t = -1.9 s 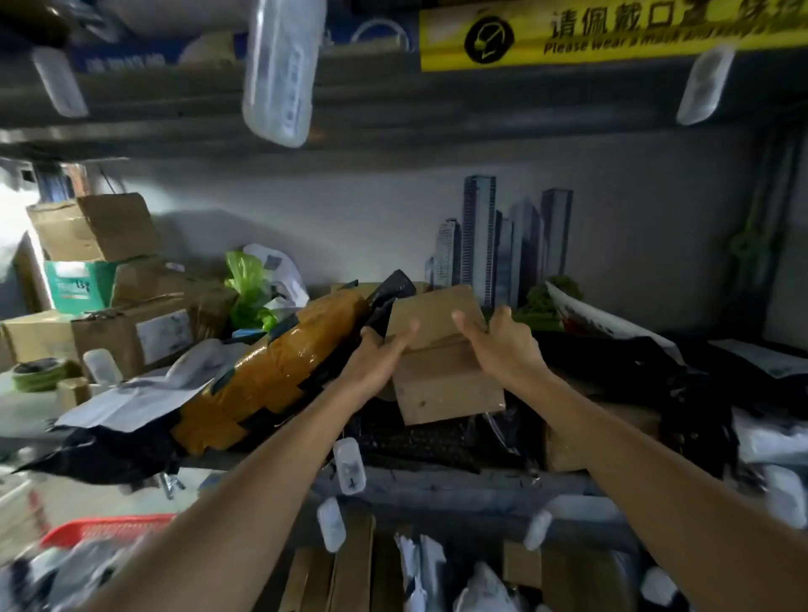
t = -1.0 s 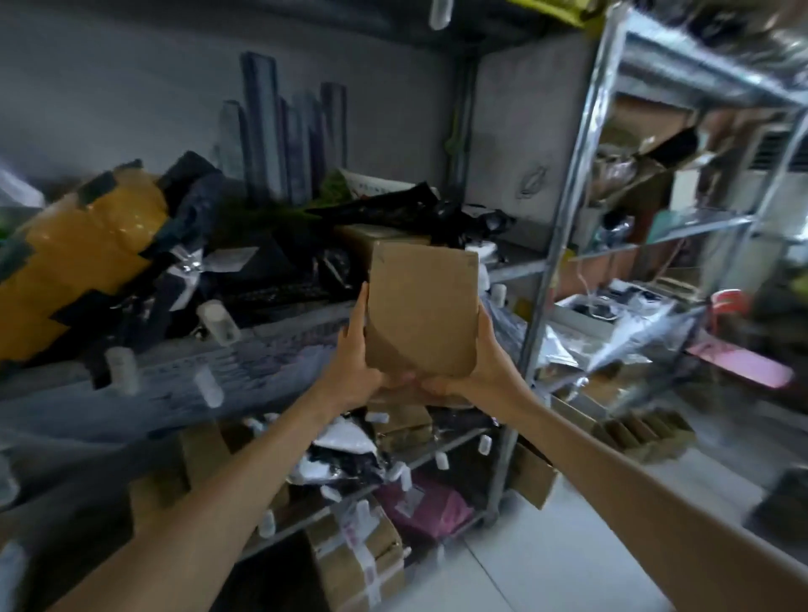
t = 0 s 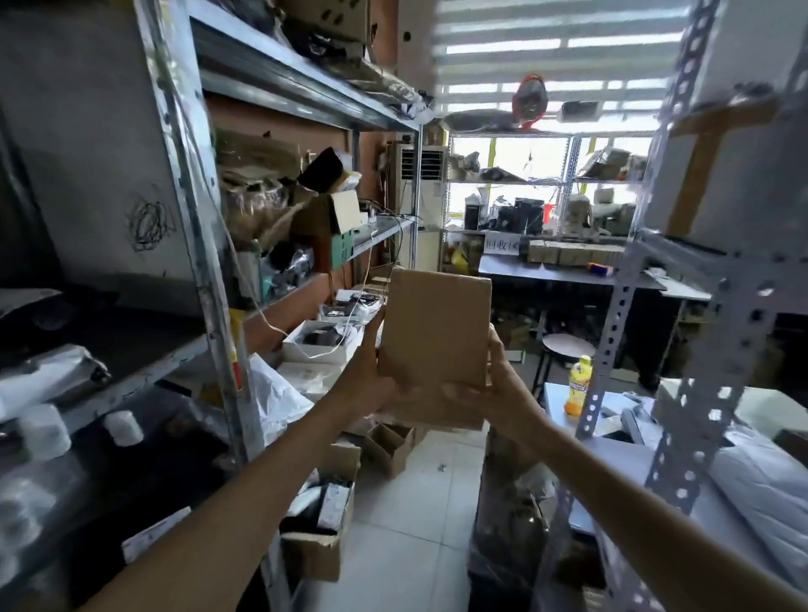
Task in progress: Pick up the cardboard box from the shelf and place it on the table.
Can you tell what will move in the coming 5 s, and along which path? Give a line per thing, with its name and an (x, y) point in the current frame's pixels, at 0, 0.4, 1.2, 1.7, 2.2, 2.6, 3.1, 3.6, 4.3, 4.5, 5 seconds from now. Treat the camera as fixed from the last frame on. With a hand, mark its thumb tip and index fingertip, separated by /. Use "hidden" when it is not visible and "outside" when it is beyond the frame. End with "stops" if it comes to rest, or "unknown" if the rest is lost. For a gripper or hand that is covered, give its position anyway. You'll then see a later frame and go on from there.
small brown cardboard box: (436, 346) (445, 291) (478, 253) (496, 243) (515, 230) (530, 230) (545, 227) (538, 224) (540, 230) (540, 236) (533, 248)
left hand: (410, 398)/(390, 314) (434, 322)/(412, 269) (468, 270)/(458, 241) (489, 255)/(482, 232) (506, 242)/(505, 222) (524, 240)/(521, 221) (543, 233)/(535, 219) (534, 232)/(528, 218) (539, 231)/(531, 225) (539, 232)/(530, 232) (530, 245)/(522, 249)
right hand: (438, 387)/(475, 321) (451, 322)/(475, 282) (484, 269)/(498, 252) (496, 255)/(517, 238) (511, 238)/(533, 225) (530, 237)/(546, 224) (547, 234)/(558, 222) (538, 228)/(549, 221) (540, 233)/(550, 228) (541, 240)/(553, 234) (535, 247)/(537, 245)

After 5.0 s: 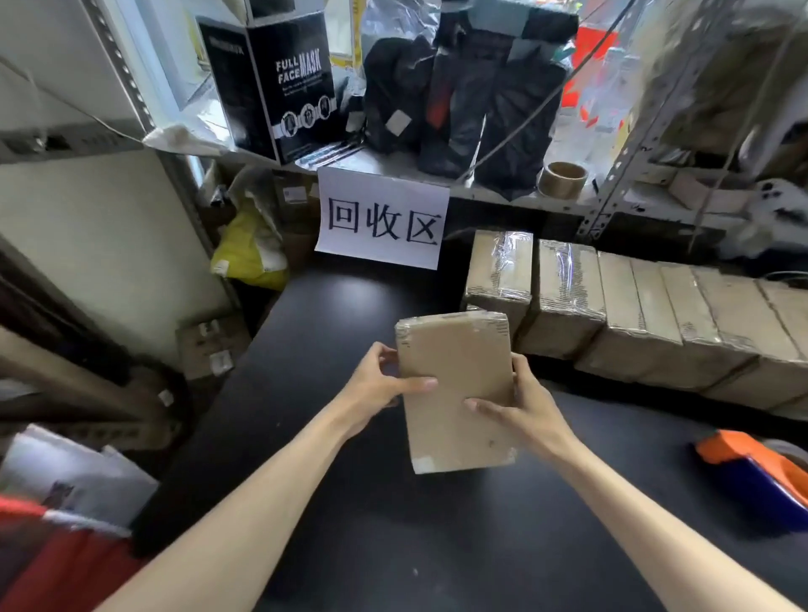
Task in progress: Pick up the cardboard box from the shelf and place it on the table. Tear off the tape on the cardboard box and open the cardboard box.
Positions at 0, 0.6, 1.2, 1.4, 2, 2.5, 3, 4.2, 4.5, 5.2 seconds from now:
small brown cardboard box: (457, 391) (471, 401) (519, 467) (514, 466) (497, 525) (497, 535) (508, 527) (444, 500) (448, 490) (445, 492)
left hand: (439, 387)/(405, 365) (458, 445)/(412, 349) (501, 504)/(463, 425) (519, 521)/(456, 426) (537, 562)/(507, 437) (524, 556)/(507, 447) (521, 559)/(512, 439) (505, 507)/(481, 412) (492, 507)/(486, 408) (497, 510)/(482, 414)
right hand: (464, 407)/(487, 359) (479, 435)/(498, 385) (556, 495)/(553, 430) (544, 477)/(550, 430) (542, 503)/(514, 477) (525, 535)/(519, 529) (545, 548)/(549, 564) (488, 525)/(499, 491) (507, 512)/(530, 511) (507, 494)/(528, 512)

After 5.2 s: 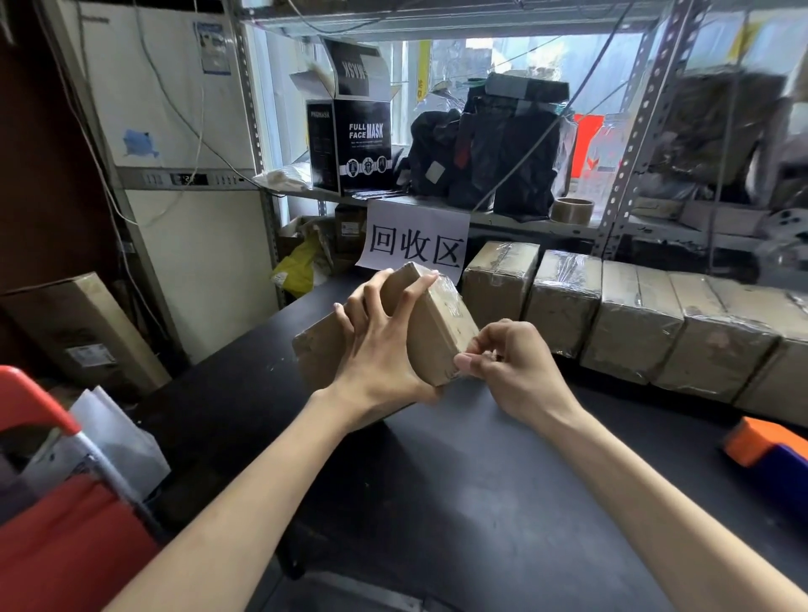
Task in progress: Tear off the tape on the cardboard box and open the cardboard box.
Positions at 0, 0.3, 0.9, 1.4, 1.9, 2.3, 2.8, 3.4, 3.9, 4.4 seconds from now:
small brown cardboard box: (393, 341) (382, 345) (377, 342) (380, 352) (379, 351) (384, 353) (396, 347) (406, 343) (426, 333) (420, 348)
strip of clear packing tape: hidden hidden hidden (452, 322) (443, 339) (460, 343) (468, 316) (464, 362) (472, 367) (472, 360)
left hand: (446, 389)/(431, 270) (437, 374)/(407, 262) (434, 374)/(405, 261) (415, 363)/(379, 258) (439, 367)/(402, 259) (439, 354)/(389, 254) (425, 347)/(384, 266) (428, 371)/(397, 285) (449, 374)/(409, 285) (443, 365)/(396, 291)
right hand: (453, 361)/(467, 366) (449, 346)/(469, 305) (449, 338)/(462, 343) (435, 330)/(469, 315) (454, 342)/(444, 334) (485, 363)/(464, 343) (489, 345)/(473, 318) (489, 350)/(465, 337) (500, 319)/(499, 332) (496, 346)/(500, 321)

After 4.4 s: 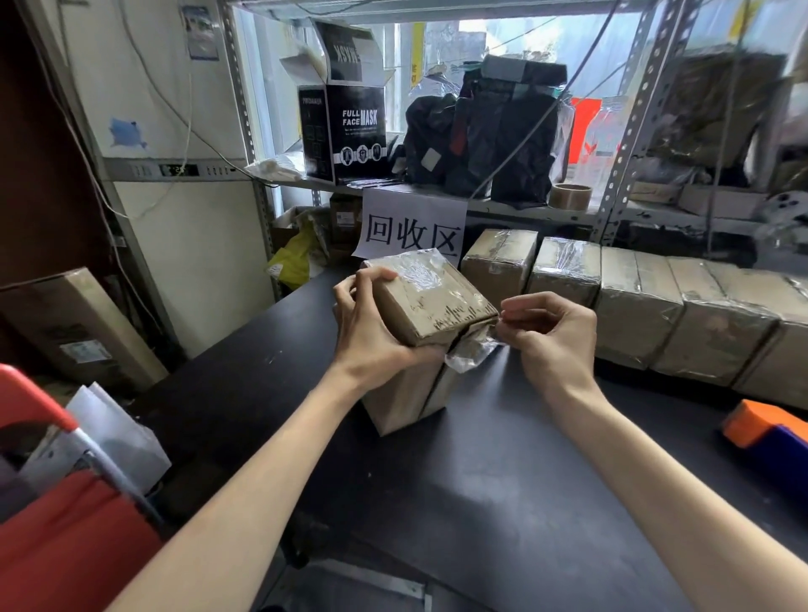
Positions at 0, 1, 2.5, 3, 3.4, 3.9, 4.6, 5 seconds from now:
small brown cardboard box: (420, 337) (411, 357) (417, 348) (423, 340) (423, 344) (433, 346) (426, 331) (422, 333)
strip of clear packing tape: (473, 348) (453, 322) (442, 317) (441, 336) (440, 339) (458, 339) (450, 366) (448, 363)
left hand: (445, 354)/(395, 280) (428, 337)/(361, 265) (427, 349)/(370, 291) (432, 339)/(384, 289) (422, 363)/(381, 291) (434, 367)/(385, 290) (437, 344)/(385, 295) (428, 345)/(389, 299)
right hand: (497, 333)/(502, 308) (477, 312)/(493, 275) (453, 326)/(452, 323) (443, 336)/(450, 336) (443, 343)/(441, 335) (463, 327)/(468, 325) (450, 374)/(460, 364) (451, 370)/(471, 349)

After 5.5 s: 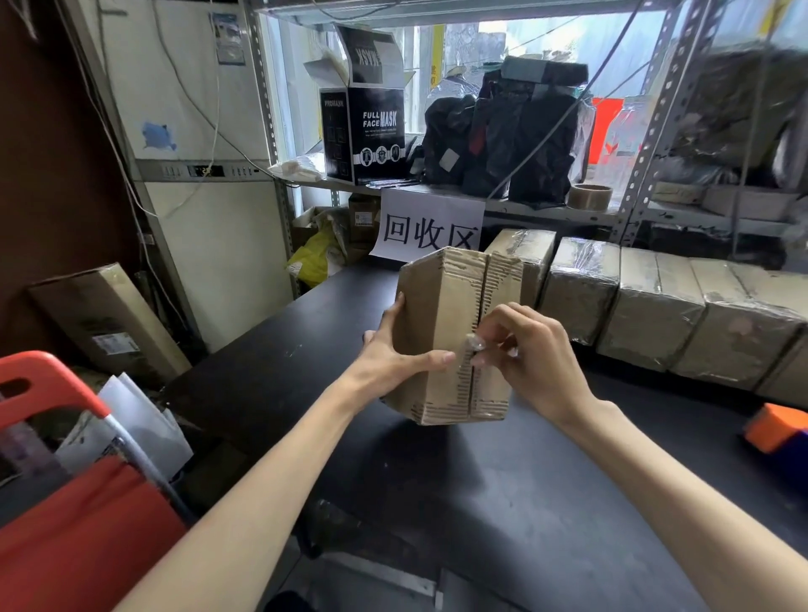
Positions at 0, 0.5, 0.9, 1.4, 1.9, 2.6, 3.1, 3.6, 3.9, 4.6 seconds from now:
small brown cardboard box: (452, 336) (460, 332) (460, 330) (449, 320) (449, 319) (443, 322) (429, 315) (423, 314) (421, 333) (419, 339)
strip of clear packing tape: (475, 342) (477, 362) (480, 362) (483, 360) (481, 367) (479, 369) (486, 373) (482, 372) (474, 378) (477, 341)
left hand: (456, 357)/(407, 293) (467, 369)/(407, 292) (462, 360)/(407, 291) (457, 354)/(405, 294) (452, 351)/(402, 295) (455, 340)/(397, 300) (452, 340)/(379, 292) (449, 338)/(375, 293) (429, 304)/(371, 311) (454, 323)/(423, 286)
right hand: (476, 356)/(481, 343) (494, 356)/(485, 358) (478, 379)/(487, 363) (483, 357)/(480, 345) (487, 369)/(484, 360) (487, 379)/(484, 366) (458, 386)/(460, 346) (442, 390)/(458, 378) (471, 379)/(489, 378) (471, 343)/(492, 279)

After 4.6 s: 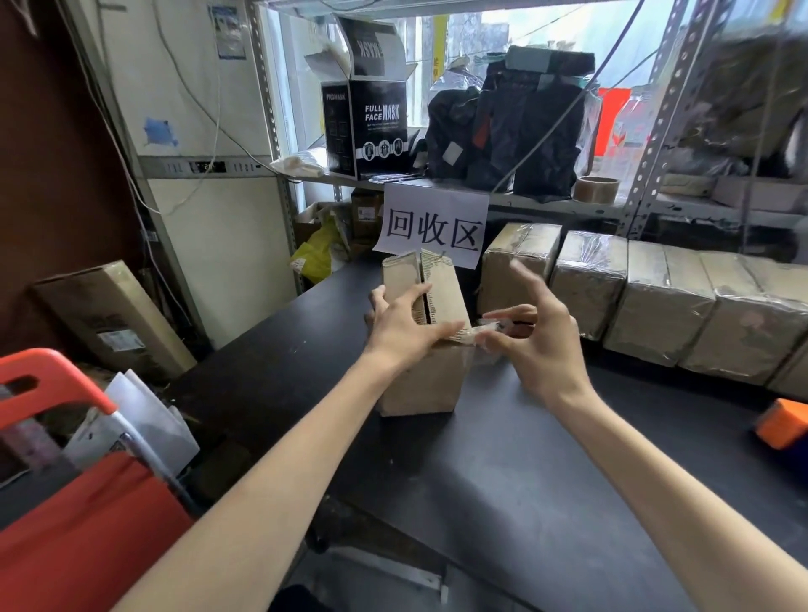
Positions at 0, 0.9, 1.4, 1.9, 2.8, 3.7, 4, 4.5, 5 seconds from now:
small brown cardboard box: (424, 336) (429, 343) (428, 342) (428, 344) (419, 309) (431, 307) (411, 334) (415, 316) (411, 327)
strip of clear packing tape: (484, 337) (486, 348) (479, 352) (541, 410) (535, 419) stops
left hand: (459, 319)/(428, 282) (451, 327)/(434, 298) (451, 325)/(435, 298) (447, 324)/(436, 300) (384, 261)/(403, 276) (406, 309)/(397, 258) (439, 361)/(392, 270) (421, 363)/(393, 246) (412, 362)/(427, 265)
right hand: (477, 339)/(498, 274) (478, 375)/(480, 320) (477, 352)/(474, 337) (563, 418)/(552, 400) (437, 353)/(457, 304) (436, 351)/(483, 258) (457, 295)/(474, 309) (444, 314)/(462, 264) (440, 329)/(448, 286)

